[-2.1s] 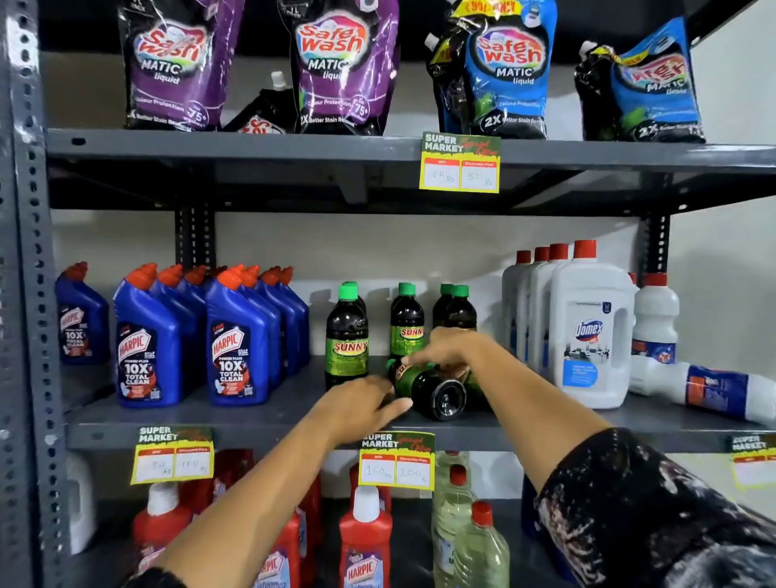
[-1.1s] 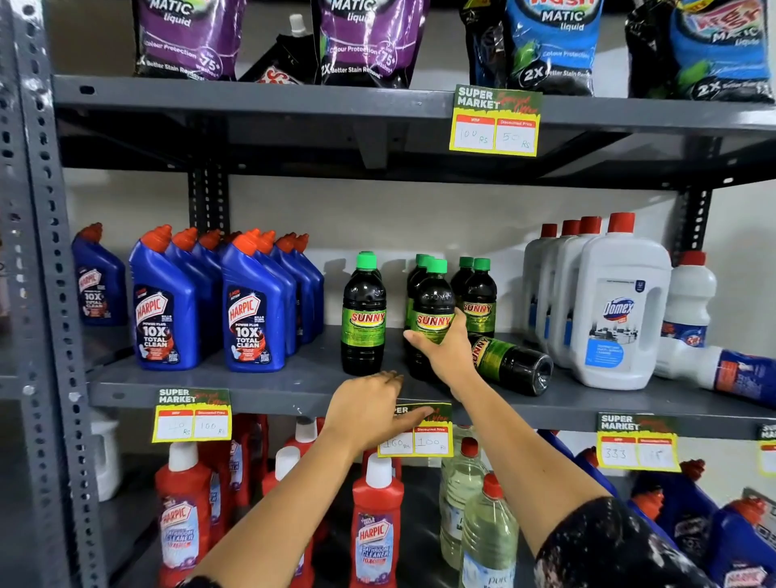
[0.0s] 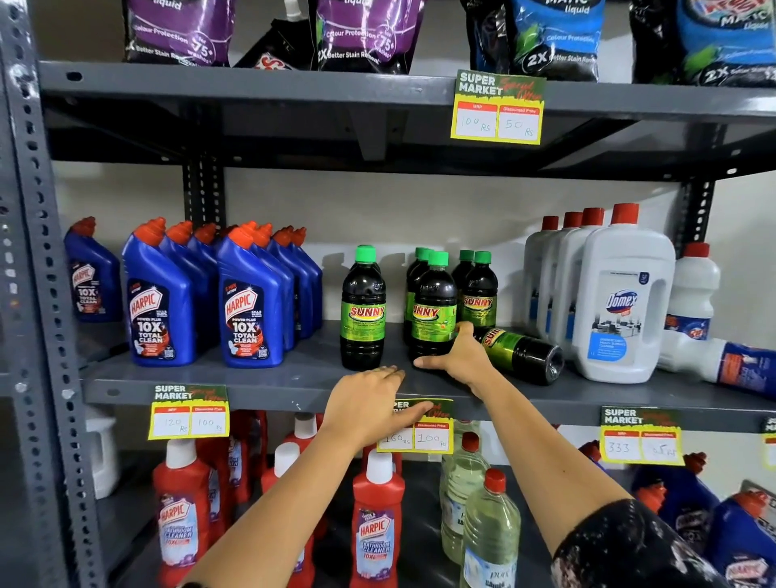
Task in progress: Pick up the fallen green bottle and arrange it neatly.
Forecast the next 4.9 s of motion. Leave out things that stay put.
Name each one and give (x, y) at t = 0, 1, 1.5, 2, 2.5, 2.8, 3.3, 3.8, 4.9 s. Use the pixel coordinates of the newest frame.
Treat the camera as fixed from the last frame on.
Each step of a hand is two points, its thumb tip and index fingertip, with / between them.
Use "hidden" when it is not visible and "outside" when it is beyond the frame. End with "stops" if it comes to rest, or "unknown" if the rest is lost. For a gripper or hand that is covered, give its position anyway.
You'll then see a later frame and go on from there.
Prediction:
dark Sunny bottle with green cap: (515, 353) (515, 353) (515, 353) (494, 354) (494, 313) stops
left hand: (429, 401)/(402, 363) (430, 401)/(403, 364) (494, 395)/(441, 396) (479, 373)/(451, 372) (481, 373)/(453, 373) (479, 372)/(452, 372) (495, 393)/(448, 383) (500, 384)/(458, 399) (481, 384)/(458, 399)
right hand: (413, 362)/(451, 335) (414, 367)/(444, 340) (503, 332)/(519, 323) (479, 348)/(497, 355) (479, 331)/(500, 324) (488, 339)/(497, 325) (478, 355)/(513, 324) (471, 349)/(512, 327) (473, 368)/(509, 337)

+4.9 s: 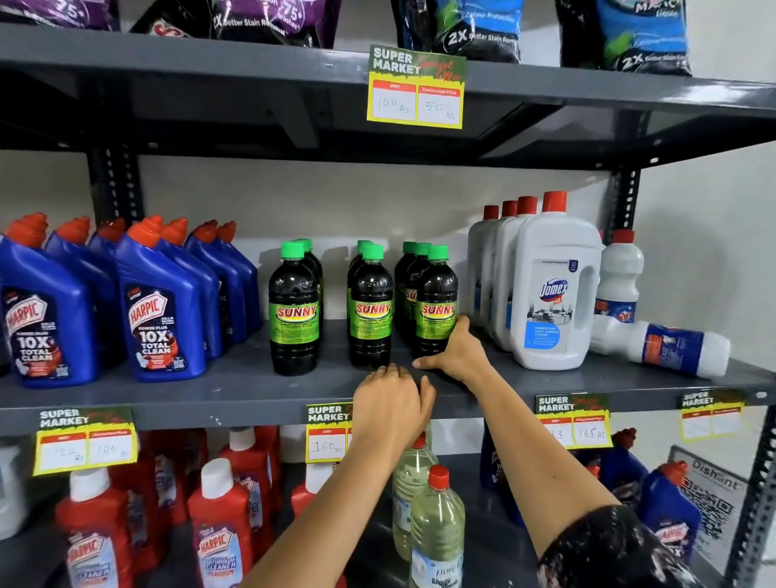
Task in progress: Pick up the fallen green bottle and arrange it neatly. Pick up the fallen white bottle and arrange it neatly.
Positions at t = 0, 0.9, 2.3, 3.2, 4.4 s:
dark Sunny bottle with green cap: (435, 308) (436, 308) (467, 311) stops
small white bottle with blue label and red cap: (661, 346) (661, 346) (657, 345) (657, 302) (659, 299)
left hand: (419, 381)/(398, 398) (418, 380)/(401, 399) (676, 398)/(608, 368) (679, 397)/(606, 363) (680, 398)/(608, 358)
right hand: (413, 364)/(450, 330) (414, 364)/(454, 333) (636, 360)/(650, 340) (619, 340)/(658, 317) (626, 348)/(665, 337)

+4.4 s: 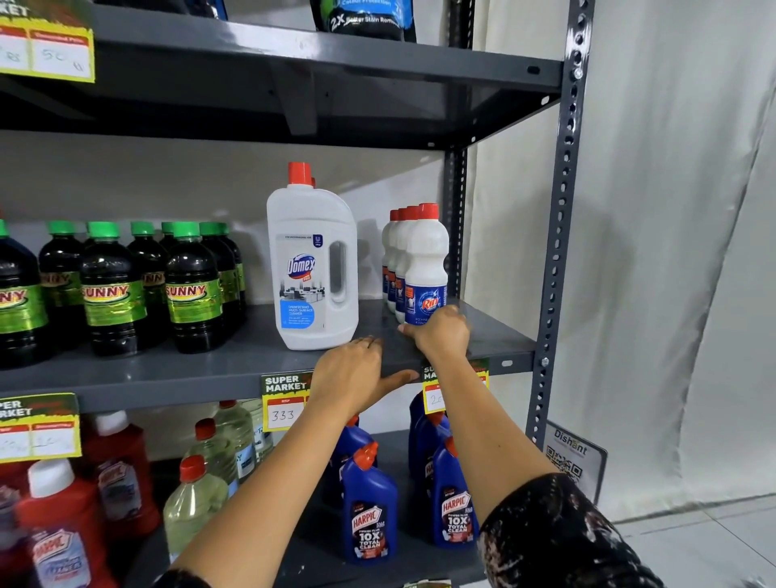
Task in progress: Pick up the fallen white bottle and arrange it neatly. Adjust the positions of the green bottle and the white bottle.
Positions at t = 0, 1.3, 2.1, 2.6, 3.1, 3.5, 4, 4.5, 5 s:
dark Sunny bottle with green cap: (193, 290) (177, 288) (183, 291) (188, 289) stops
dark Sunny bottle with green cap: (16, 298) outside (21, 296) (4, 297) stops
left hand: (416, 370)/(374, 335) (13, 351)/outside (41, 351)/outside (83, 336)/(90, 330) (170, 347)/(169, 349) (189, 338)/(190, 345) (301, 347)/(292, 332) (304, 346)/(289, 328) (282, 311)/(269, 322)
right hand: (400, 324)/(446, 312) (152, 341)/(186, 325) (76, 357)/(145, 328) (179, 347)/(216, 328) (180, 353)/(205, 331) (220, 341)/(230, 342) (313, 346)/(336, 333) (317, 345)/(340, 333) (401, 331)/(424, 336)

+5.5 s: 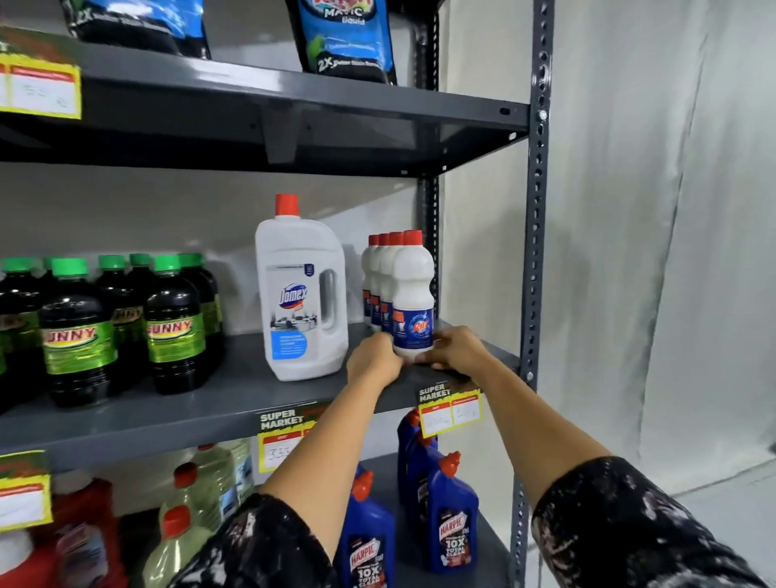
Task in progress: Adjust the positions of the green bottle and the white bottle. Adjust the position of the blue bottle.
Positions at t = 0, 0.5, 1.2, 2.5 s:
small white bottle with blue label and red cap: (413, 298) (414, 298) (384, 302) hidden
left hand: (402, 356)/(394, 349) (406, 357)/(390, 345) (168, 396)/(168, 403) outside
right hand: (418, 360)/(423, 346) (418, 360)/(424, 355) (287, 347)/(292, 348) outside

